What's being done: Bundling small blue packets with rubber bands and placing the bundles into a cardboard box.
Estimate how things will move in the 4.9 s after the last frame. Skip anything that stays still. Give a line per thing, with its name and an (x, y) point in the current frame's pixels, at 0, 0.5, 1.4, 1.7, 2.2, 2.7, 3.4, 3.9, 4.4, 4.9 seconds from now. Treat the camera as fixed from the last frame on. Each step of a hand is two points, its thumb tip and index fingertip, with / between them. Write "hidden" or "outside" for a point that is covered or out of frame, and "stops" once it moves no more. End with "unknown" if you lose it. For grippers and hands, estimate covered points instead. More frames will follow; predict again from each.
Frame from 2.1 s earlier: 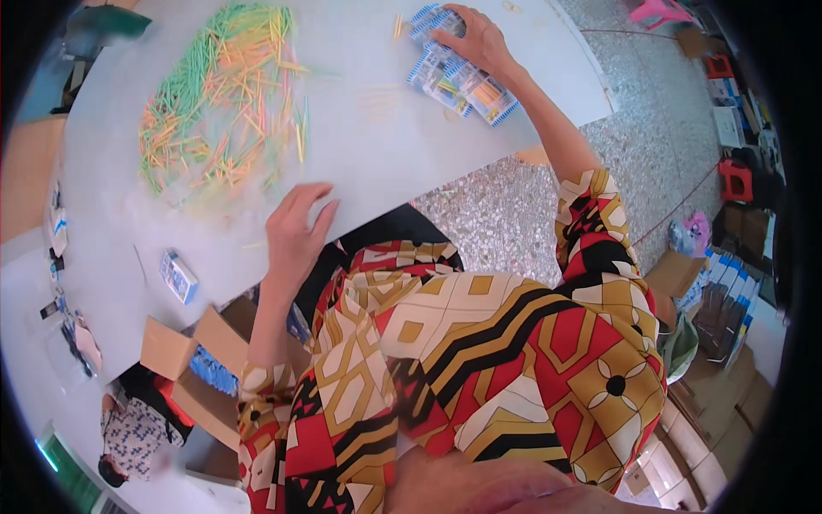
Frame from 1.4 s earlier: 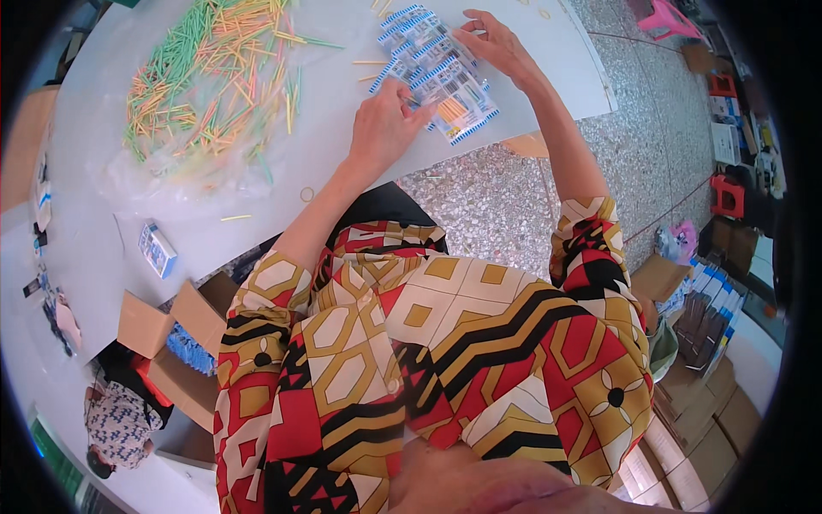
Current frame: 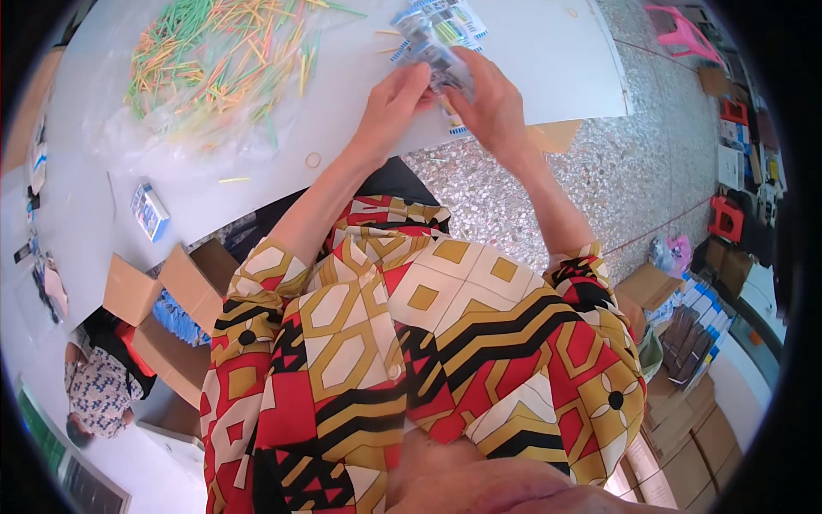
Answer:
thick bunch of filled blue packets: (439, 67) (385, 70) (366, 96) (370, 101) (378, 99) (368, 102) (380, 90) (369, 93) (364, 101) (369, 98)
left hand: (433, 78)/(426, 74) (384, 67)/(389, 53) (371, 126)/(316, 47) (373, 133)/(341, 80) (383, 133)/(338, 72) (278, 102)/(323, 75) (297, 106)/(333, 72) (367, 122)/(346, 74) (374, 126)/(347, 73) (376, 130)/(344, 77)
right hand: (447, 91)/(454, 54) (408, 127)/(410, 85) (376, 125)/(366, 69) (390, 141)/(383, 79) (365, 137)/(372, 69) (369, 154)/(380, 75) (396, 140)/(413, 75) (408, 116)/(402, 94) (410, 76)/(412, 52) (398, 132)/(377, 76)

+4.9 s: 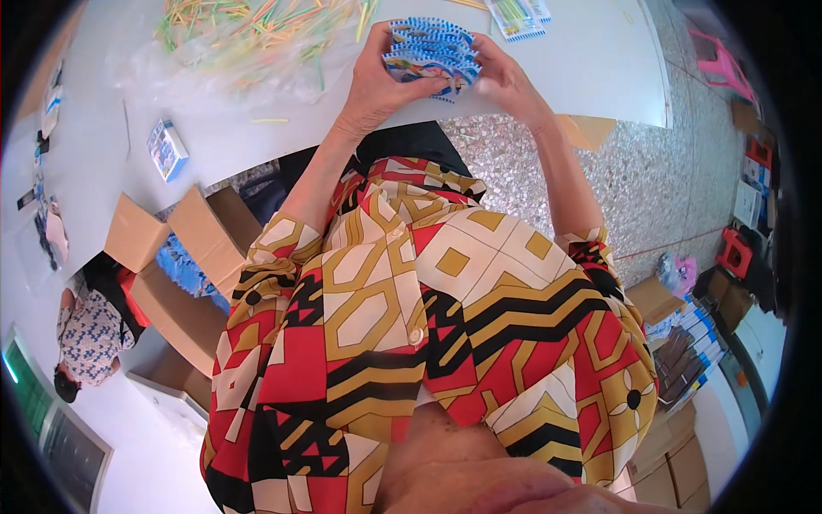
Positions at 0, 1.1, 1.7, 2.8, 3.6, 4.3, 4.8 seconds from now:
thick bunch of filled blue packets: (432, 57) (386, 66) (155, 226) (184, 305) (182, 302) (178, 292) (178, 292)
left hand: (442, 85)/(416, 28) (386, 103)/(359, 50) (177, 256)/(156, 225) (194, 295)/(187, 289) (174, 298)/(177, 290) (160, 292)/(163, 281) (150, 277)/(157, 263)
right hand: (467, 89)/(449, 35) (383, 96)/(382, 68) (246, 179)/(197, 158) (267, 146)/(261, 137) (266, 145)/(258, 142) (264, 143)/(255, 141) (261, 138)/(253, 137)

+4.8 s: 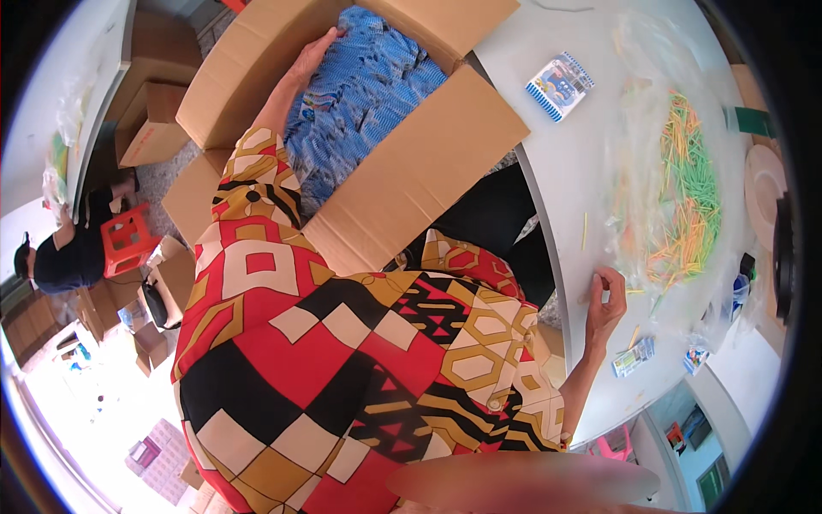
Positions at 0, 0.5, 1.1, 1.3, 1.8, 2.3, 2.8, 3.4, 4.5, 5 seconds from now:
small bunch of filled blue packets: (633, 356) (633, 356) (633, 356) (633, 356) (633, 356) (634, 352) (635, 347) (645, 307) (632, 328) (621, 322)
left hand: (330, 31)/(340, 34) (342, 23)/(332, 20) (404, 30)/(390, 17) (405, 18)/(399, 4) (586, 121)/(590, 110) (637, 241)/(644, 238) (623, 274)/(630, 274) (629, 308)/(629, 294) (614, 334)/(639, 301) (601, 322)/(621, 296)
right hand: (598, 279)/(599, 272) (595, 284)/(597, 276) (617, 318)/(622, 311) (641, 320)/(652, 316) (641, 350)/(644, 355) (624, 341)/(633, 348) (625, 337)/(627, 341) (616, 302)/(637, 295) (602, 312)/(615, 299) (597, 311)/(616, 295)

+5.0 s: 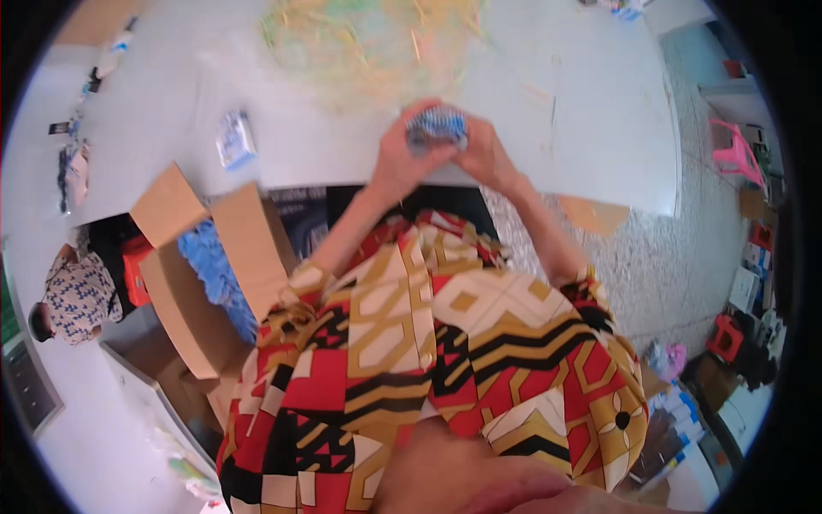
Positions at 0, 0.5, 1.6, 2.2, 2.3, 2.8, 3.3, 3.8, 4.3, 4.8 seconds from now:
small bunch of filled blue packets: (437, 130) (412, 106) (218, 298) hidden hidden hidden hidden hidden hidden hidden
bunch of empty blue packets: hidden hidden hidden hidden hidden hidden (228, 115) (227, 117) (203, 113) (340, 107)
left hand: (450, 146)/(434, 100) (433, 121)/(417, 82) (215, 296)/(212, 292) (211, 288)/(193, 289) (200, 280)/(180, 282) (283, 105)/(261, 80) (243, 113)/(198, 121) (234, 114)/(186, 121) (202, 127)/(196, 125) (342, 129)/(328, 110)
right hand: (436, 143)/(425, 109) (421, 124)/(413, 100) (401, 145)/(394, 134) (422, 111)/(413, 100) (452, 85)/(443, 72) (468, 10)/outside (488, 72)/(481, 63) (473, 78)/(466, 70) (432, 98)/(421, 88) (355, 90)/(348, 82)

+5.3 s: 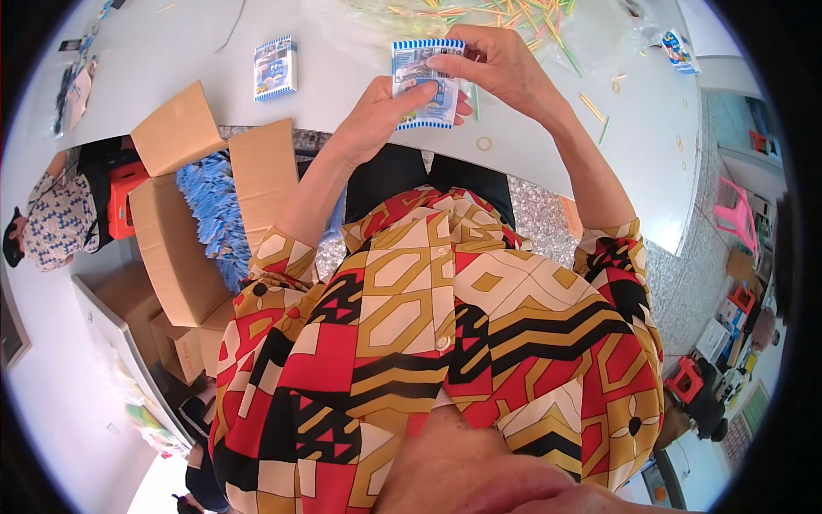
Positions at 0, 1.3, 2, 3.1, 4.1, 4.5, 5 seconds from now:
bunch of empty blue packets: (426, 84) (426, 89) (434, 75) (416, 26) (415, 27) (435, 28) (440, 38)
handful of colored sticks: hidden hidden hidden hidden (535, 1) outside outside
single blue-edged packet: hidden hidden hidden outside outside (480, 5) (486, 19)
left hand: (436, 91)/(456, 89) (444, 96)/(442, 74) (455, 94)/(444, 67) (448, 43)/(432, 14) (447, 40)/(435, 17) (460, 43)/(450, 20) (462, 50)/(458, 35)
right hand: (437, 60)/(439, 61) (477, 79)/(477, 64) (485, 95)/(477, 80) outside (527, 1)/(532, 4) outside outside

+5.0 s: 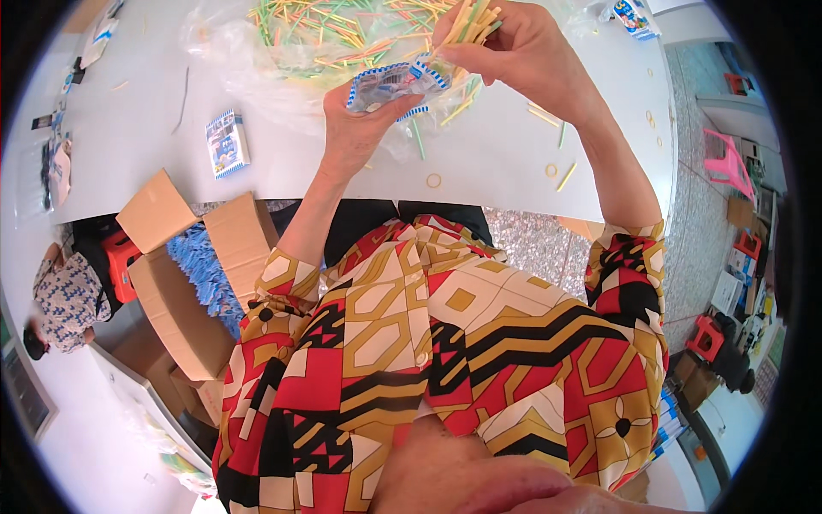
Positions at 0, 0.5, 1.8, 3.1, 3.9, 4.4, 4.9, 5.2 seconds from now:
bunch of empty blue packets: (389, 89) (403, 106) (402, 84) (410, 113) (398, 121) (375, 116) (387, 108) (376, 103)
handful of colored sticks: (465, 28) (499, 75) hidden hidden hidden hidden hidden hidden
single blue-edged packet: (430, 77) (465, 116) (497, 109) hidden (596, 159) stops
left hand: (413, 98)/(408, 80) (436, 120)/(427, 96) (446, 103)/(433, 67) (434, 122)/(435, 103) (426, 137)/(417, 107) (410, 133)/(393, 98) (419, 132)/(405, 97) (409, 120)/(398, 92)
right hand: (448, 45)/(446, 40) (478, 98)/(473, 79) (484, 68)/(459, 61) (547, 98)/(552, 71) (444, 112)/(437, 87) (484, 52)/(479, 37) (430, 99)/(428, 88) (448, 105)/(442, 71)

